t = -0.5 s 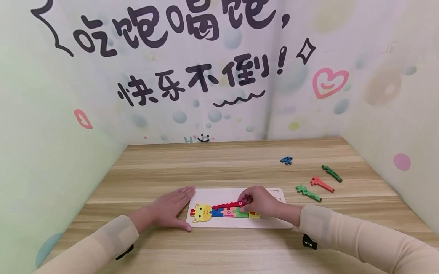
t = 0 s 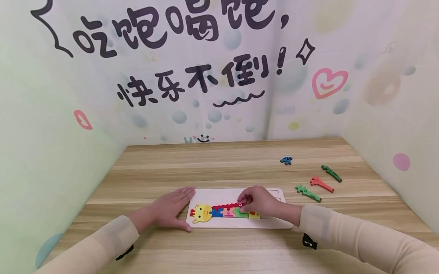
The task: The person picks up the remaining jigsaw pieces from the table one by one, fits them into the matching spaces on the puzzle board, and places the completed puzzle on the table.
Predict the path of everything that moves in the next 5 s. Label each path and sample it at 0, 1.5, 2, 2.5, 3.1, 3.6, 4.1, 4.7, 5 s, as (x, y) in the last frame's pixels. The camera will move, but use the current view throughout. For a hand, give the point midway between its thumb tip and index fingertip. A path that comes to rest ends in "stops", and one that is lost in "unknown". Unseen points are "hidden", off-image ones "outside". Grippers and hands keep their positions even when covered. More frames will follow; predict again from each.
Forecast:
right hand: (237, 206) (258, 173) (270, 163) (281, 156) (286, 153) (287, 158) stops

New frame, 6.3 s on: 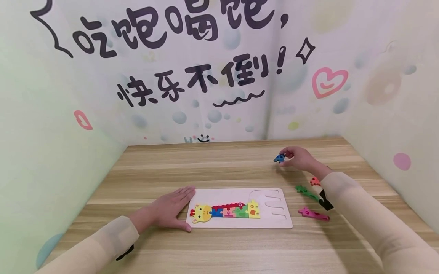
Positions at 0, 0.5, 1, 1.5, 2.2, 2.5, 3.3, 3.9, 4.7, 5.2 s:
blue rounded puzzle piece: (280, 158) (273, 164) (267, 170) (260, 179) (255, 186) (254, 189) (253, 195) stops
right hand: (279, 159) (272, 165) (266, 171) (258, 179) (254, 187) (253, 189) (251, 194) stops

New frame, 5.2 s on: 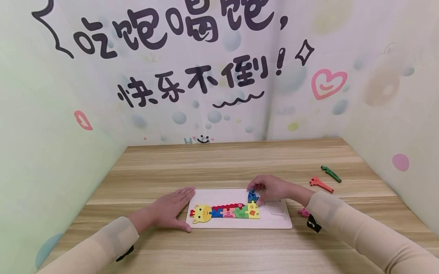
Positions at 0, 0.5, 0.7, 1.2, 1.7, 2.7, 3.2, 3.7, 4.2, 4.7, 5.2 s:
pink leg puzzle piece: (304, 213) (304, 213) (304, 213) (304, 213) (304, 213) (304, 213) (304, 213) (304, 213) (304, 213) (304, 213) (312, 217)
right hand: (251, 196) (251, 196) (251, 196) (252, 195) (256, 193) (282, 189) (298, 193) (315, 200) (319, 211) (317, 214) (317, 217)

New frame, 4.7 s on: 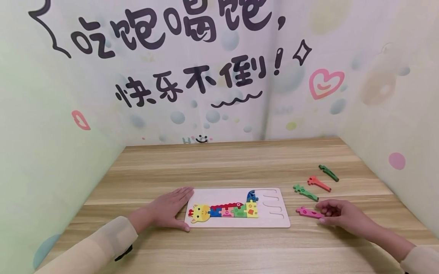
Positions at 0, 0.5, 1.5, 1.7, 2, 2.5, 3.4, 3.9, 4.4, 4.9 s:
pink leg puzzle piece: (310, 213) (310, 214) (311, 214) (311, 213) (311, 212) (302, 205) (283, 207) (274, 210) (271, 211) (270, 212)
right hand: (315, 213) (315, 216) (315, 215) (315, 214) (314, 212) (305, 207) (287, 208) (279, 210) (274, 212) (273, 213)

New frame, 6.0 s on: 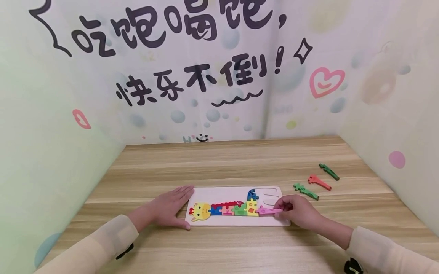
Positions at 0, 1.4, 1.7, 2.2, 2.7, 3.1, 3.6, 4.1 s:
right hand: (274, 213) (273, 215) (273, 214) (276, 208) (287, 195) (299, 189) (308, 188) (309, 194)

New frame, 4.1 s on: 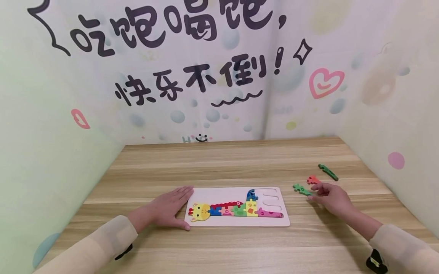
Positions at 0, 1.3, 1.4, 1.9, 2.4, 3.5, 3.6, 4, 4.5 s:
light green leg puzzle piece: (305, 191) (305, 192) (305, 192) (304, 191) (302, 189) (279, 192) (279, 192) (273, 198) (269, 202)
right hand: (309, 195) (308, 196) (308, 196) (307, 195) (304, 192) (283, 196) (283, 196) (276, 200) (273, 204)

